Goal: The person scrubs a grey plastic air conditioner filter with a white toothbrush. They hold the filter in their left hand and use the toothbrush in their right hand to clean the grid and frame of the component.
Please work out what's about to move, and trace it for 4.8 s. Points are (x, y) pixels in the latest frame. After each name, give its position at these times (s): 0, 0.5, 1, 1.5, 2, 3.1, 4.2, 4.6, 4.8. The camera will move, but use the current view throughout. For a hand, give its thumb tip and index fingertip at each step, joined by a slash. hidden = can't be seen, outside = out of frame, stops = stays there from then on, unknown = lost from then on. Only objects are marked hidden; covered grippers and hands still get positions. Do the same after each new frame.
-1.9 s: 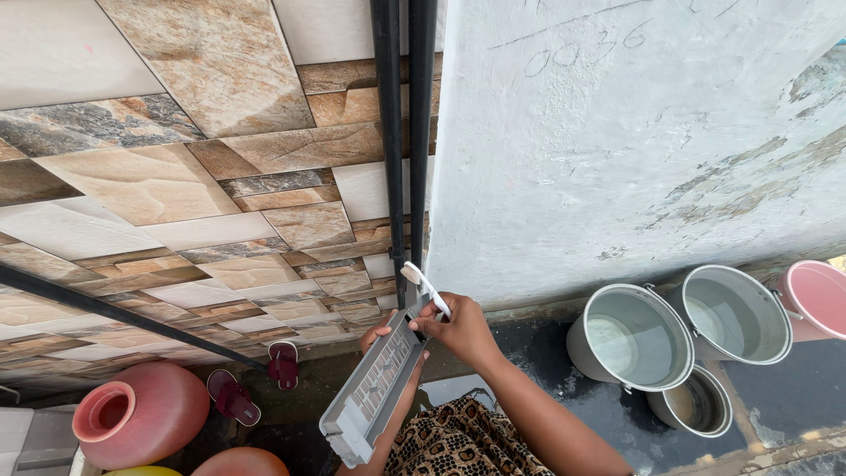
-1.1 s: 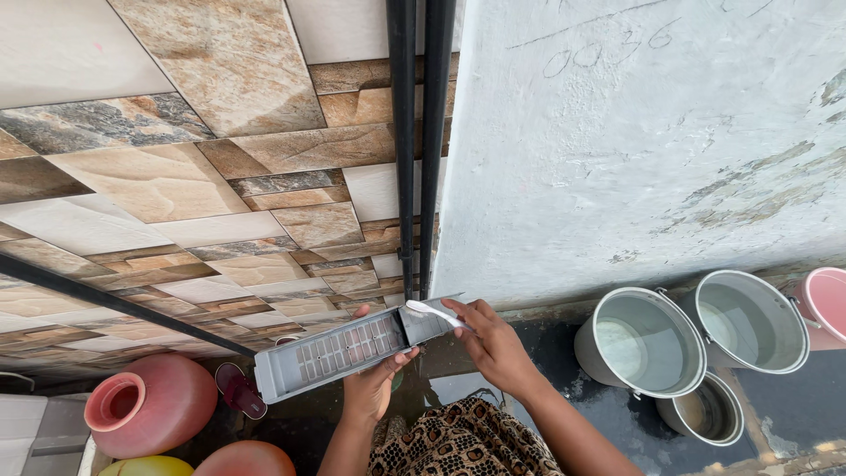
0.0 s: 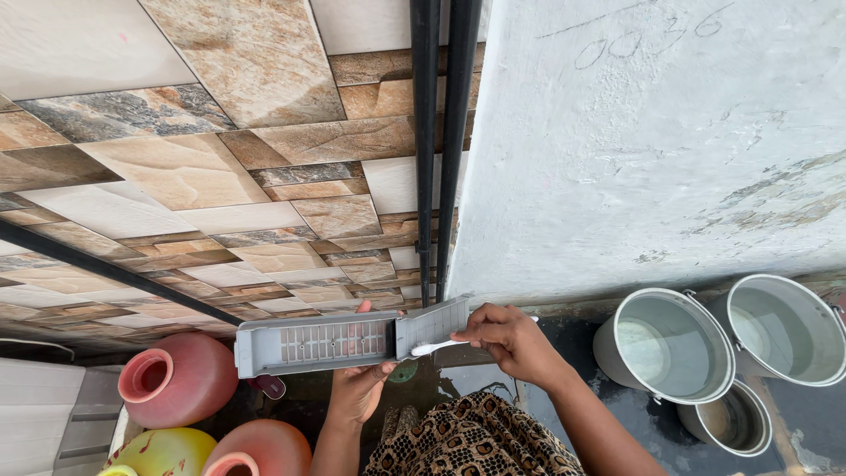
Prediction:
grey plastic filter: (346, 340) (341, 351) (343, 349) (343, 350) (342, 352) (383, 354) (395, 351) (388, 349) (413, 349)
white toothbrush: (463, 340) (446, 338) (441, 343) (454, 333) (449, 334) (506, 312) (532, 300) (544, 292) (523, 306)
left hand: (394, 363)/(368, 306) (383, 342)/(374, 325) (372, 336)/(370, 325) (366, 337)/(367, 319) (385, 339)/(370, 324) (409, 330)/(402, 319) (415, 333)/(410, 326) (412, 331)/(402, 318) (457, 329)/(419, 316)
right hand: (488, 347)/(450, 337) (457, 348)/(437, 331) (459, 354)/(429, 338) (470, 343)/(443, 325) (465, 345)/(438, 330) (521, 319)/(504, 308) (541, 307)/(525, 297) (554, 300)/(535, 286) (536, 314)/(516, 301)

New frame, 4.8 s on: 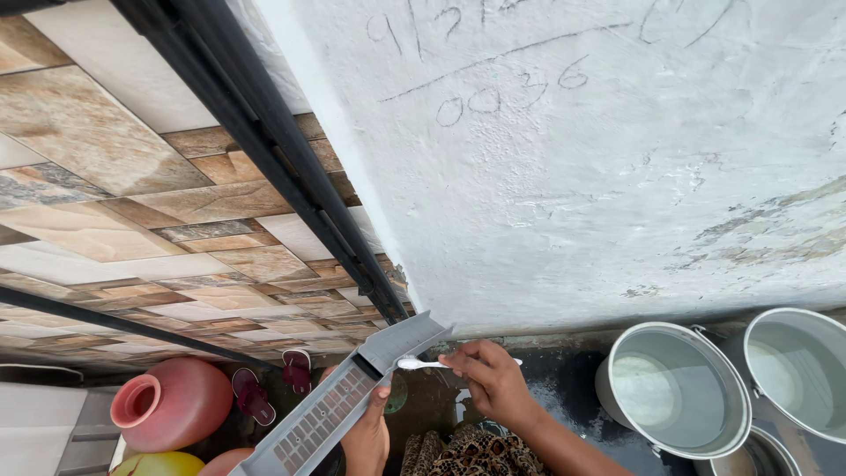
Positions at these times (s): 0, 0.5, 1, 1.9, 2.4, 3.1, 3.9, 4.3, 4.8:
grey plastic filter: (333, 403) (329, 411) (323, 407) (308, 402) (320, 401) (303, 411) (261, 407) (271, 402) (273, 407)
white toothbrush: (452, 364) (413, 369) (386, 357) (363, 382) (369, 393) (367, 400) (360, 406) (374, 402) (370, 396)
left hand: (383, 383)/(350, 365) (388, 376)/(333, 355) (360, 386)/(328, 358) (342, 389)/(321, 354) (356, 390)/(333, 358) (350, 401)/(318, 365) (325, 424)/(296, 371) (326, 422)/(301, 366) (327, 430)/(307, 375)
right hand: (469, 372)/(442, 359) (430, 379)/(395, 365) (398, 377)/(357, 359) (367, 398)/(337, 385) (381, 409)/(347, 391) (376, 424)/(337, 404) (368, 428)/(335, 402) (378, 421)/(350, 394) (372, 406)/(342, 392)

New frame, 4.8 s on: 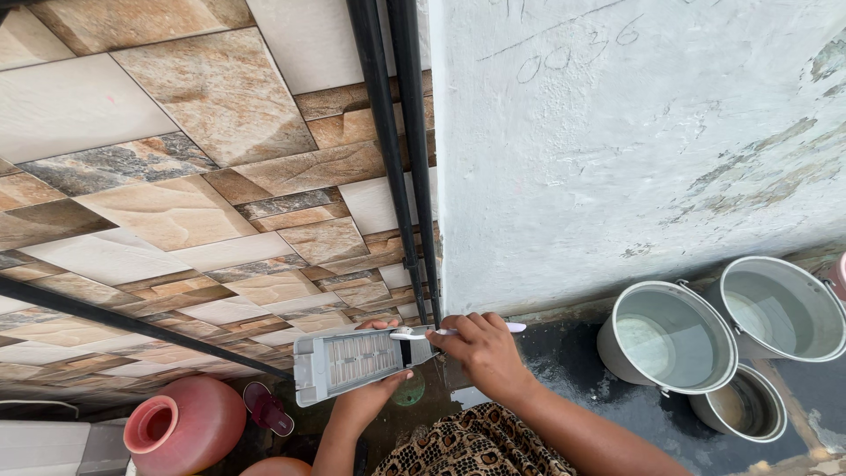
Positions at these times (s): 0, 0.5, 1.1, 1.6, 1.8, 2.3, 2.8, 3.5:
white toothbrush: (453, 332) (457, 350) (460, 345) (443, 344) (461, 346) (459, 344) (399, 342) (435, 342)
right hand: (455, 342)/(430, 331) (468, 365)/(439, 337) (468, 354)/(444, 336) (461, 356)/(432, 338) (469, 356)/(442, 338) (470, 355)/(445, 336) (422, 369)/(394, 336) (437, 363)/(416, 340)

